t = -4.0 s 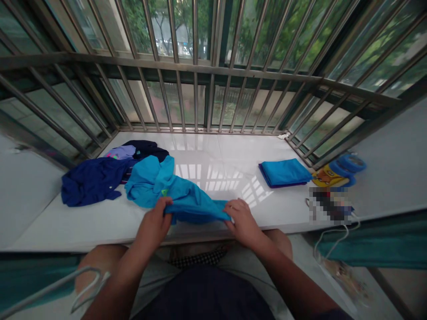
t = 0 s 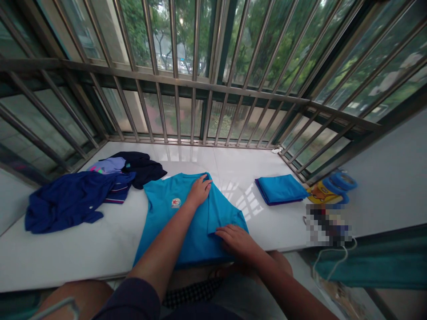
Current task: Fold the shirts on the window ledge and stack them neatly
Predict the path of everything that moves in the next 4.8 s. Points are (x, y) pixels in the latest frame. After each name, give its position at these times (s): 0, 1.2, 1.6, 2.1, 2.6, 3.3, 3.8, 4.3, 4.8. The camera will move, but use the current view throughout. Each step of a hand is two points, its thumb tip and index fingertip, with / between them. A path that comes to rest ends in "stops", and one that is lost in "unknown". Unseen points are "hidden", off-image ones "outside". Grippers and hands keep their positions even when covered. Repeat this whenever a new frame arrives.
turquoise printed T-shirt: (197, 222) (197, 223) (198, 223) (201, 221) (205, 225) (207, 226) (208, 224) (206, 225) (202, 227)
left hand: (209, 184)/(211, 180) (209, 186)/(210, 184) (210, 188)/(210, 184) (162, 193)/(152, 192) (177, 215)/(184, 204) (156, 222)/(164, 218) (157, 224)/(166, 220) (163, 219)/(164, 223) (163, 218)/(162, 222)
right hand: (222, 243)/(214, 236) (208, 236)/(210, 234) (225, 215)/(228, 200) (235, 220)/(238, 206) (235, 219)/(238, 206) (195, 225)/(194, 211) (192, 234)/(188, 232) (194, 192)/(198, 190) (181, 205)/(181, 198)

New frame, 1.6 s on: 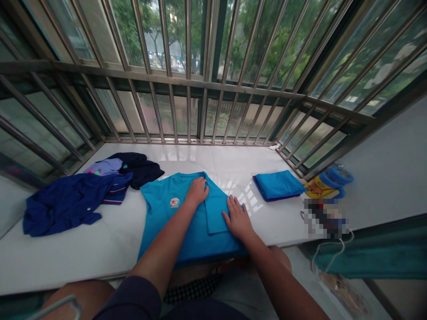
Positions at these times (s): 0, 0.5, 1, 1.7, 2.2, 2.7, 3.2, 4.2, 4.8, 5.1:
turquoise printed T-shirt: (197, 220) (199, 218) (204, 222) (205, 223) (206, 221) (204, 222) (200, 224) (205, 219) (203, 217) (205, 222)
left hand: (207, 186)/(208, 181) (159, 192)/(150, 192) (175, 213)/(182, 202) (154, 221)/(163, 217) (155, 223)/(164, 219) (161, 218)/(162, 221) (162, 217)/(161, 221) (162, 211)/(158, 218) (189, 176)/(186, 176) (180, 189)/(182, 188)
right hand: (223, 211)/(225, 197) (233, 216)/(236, 202) (233, 215)/(236, 202) (194, 222)/(192, 208) (190, 231)/(187, 229) (191, 191)/(196, 188) (178, 204)/(179, 197) (186, 242)/(183, 232) (212, 175)/(213, 174) (222, 186)/(219, 185)

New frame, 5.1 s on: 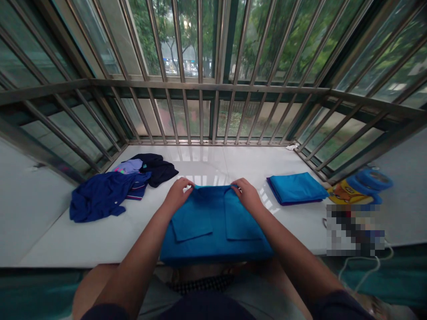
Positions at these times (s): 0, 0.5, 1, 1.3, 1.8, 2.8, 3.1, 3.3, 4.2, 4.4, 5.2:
turquoise printed T-shirt: (216, 222) (216, 228) (206, 232) (205, 230) (205, 224) (209, 232) (209, 232) (209, 232) (207, 233) (207, 233) (211, 221)
left hand: (192, 189)/(194, 188) (192, 231)/(194, 216) (189, 205)/(192, 196) (186, 207)/(187, 195) (182, 185)/(181, 184) (188, 239)/(189, 218) (181, 240)/(178, 227) (182, 240)/(178, 226) (175, 215)/(176, 206) (176, 214)/(174, 207) (167, 230)/(175, 223)
right hand: (233, 188)/(230, 186) (228, 235)/(226, 221) (220, 212)/(221, 197) (228, 209)/(230, 198) (233, 187)/(233, 185) (238, 222)/(237, 209) (252, 216)/(256, 210) (254, 212)/(253, 210) (241, 213)/(239, 201) (239, 213)/(238, 208) (256, 233)/(247, 224)

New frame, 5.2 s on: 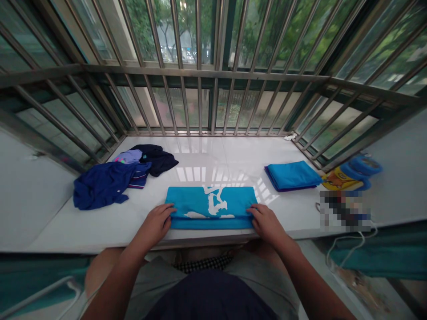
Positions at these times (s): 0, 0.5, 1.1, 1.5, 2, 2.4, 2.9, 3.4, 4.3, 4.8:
turquoise printed T-shirt: (211, 207) (215, 212) (218, 216) (212, 216) (246, 198) (295, 166) (280, 159) (297, 173) (311, 177) (311, 177)
navy polo shirt with striped trim: (107, 184) (107, 184) (107, 184) (107, 184) (107, 184) (107, 184) (107, 184) (107, 184) (106, 187) (200, 239)
left hand: (169, 215)/(177, 209) (173, 213)/(171, 205) (182, 211)/(185, 212) (174, 212)/(178, 214) (177, 214)/(179, 219) (178, 214)/(179, 219) (178, 215)/(178, 219) (178, 215)/(178, 220) (128, 200)/(125, 202) (201, 251)/(196, 252)
right hand: (254, 216)/(245, 209) (254, 206)/(259, 207) (203, 209)/(200, 205) (186, 241)/(182, 224) (253, 186)/(251, 185) (310, 149)/(309, 152) (301, 140)/(300, 144) (326, 161)/(325, 162) (247, 211)/(246, 204) (217, 227)/(212, 213)

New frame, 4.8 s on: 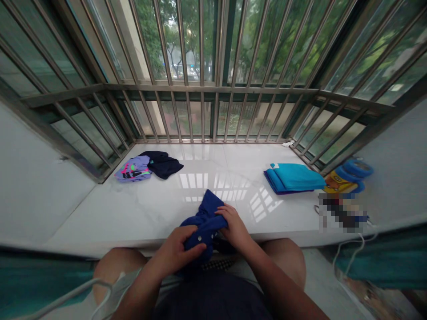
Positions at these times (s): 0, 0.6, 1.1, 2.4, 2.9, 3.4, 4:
navy polo shirt with striped trim: (204, 231) (212, 215) (204, 217) (236, 244) (212, 241) (209, 226) (211, 207)
left hand: (205, 243)/(200, 245) (182, 179)/(176, 183) (207, 198)/(206, 207) unknown
right hand: (219, 226)/(214, 213) (256, 162)/(253, 174) (218, 202)/(223, 204) (277, 267)/(268, 267) (271, 233)/(258, 229) (275, 180)/(276, 183) (225, 199)/(228, 189)

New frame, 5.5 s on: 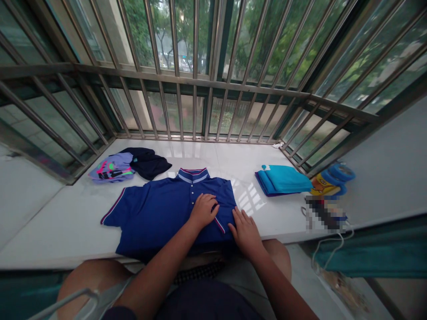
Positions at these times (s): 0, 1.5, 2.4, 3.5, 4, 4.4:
navy polo shirt with striped trim: (179, 216) (195, 217) (194, 215) (194, 219) (196, 212) (197, 214)
left hand: (217, 206)/(218, 205) (164, 223)/(161, 210) (160, 189)/(154, 186) (155, 190)/(161, 184) (162, 172)/(161, 171) (151, 194)/(154, 193)
right hand: (231, 224)/(231, 210) (226, 198)/(228, 187) (228, 185)/(230, 179) (229, 186)/(224, 183) (231, 170)/(229, 169) (242, 188)/(238, 188)

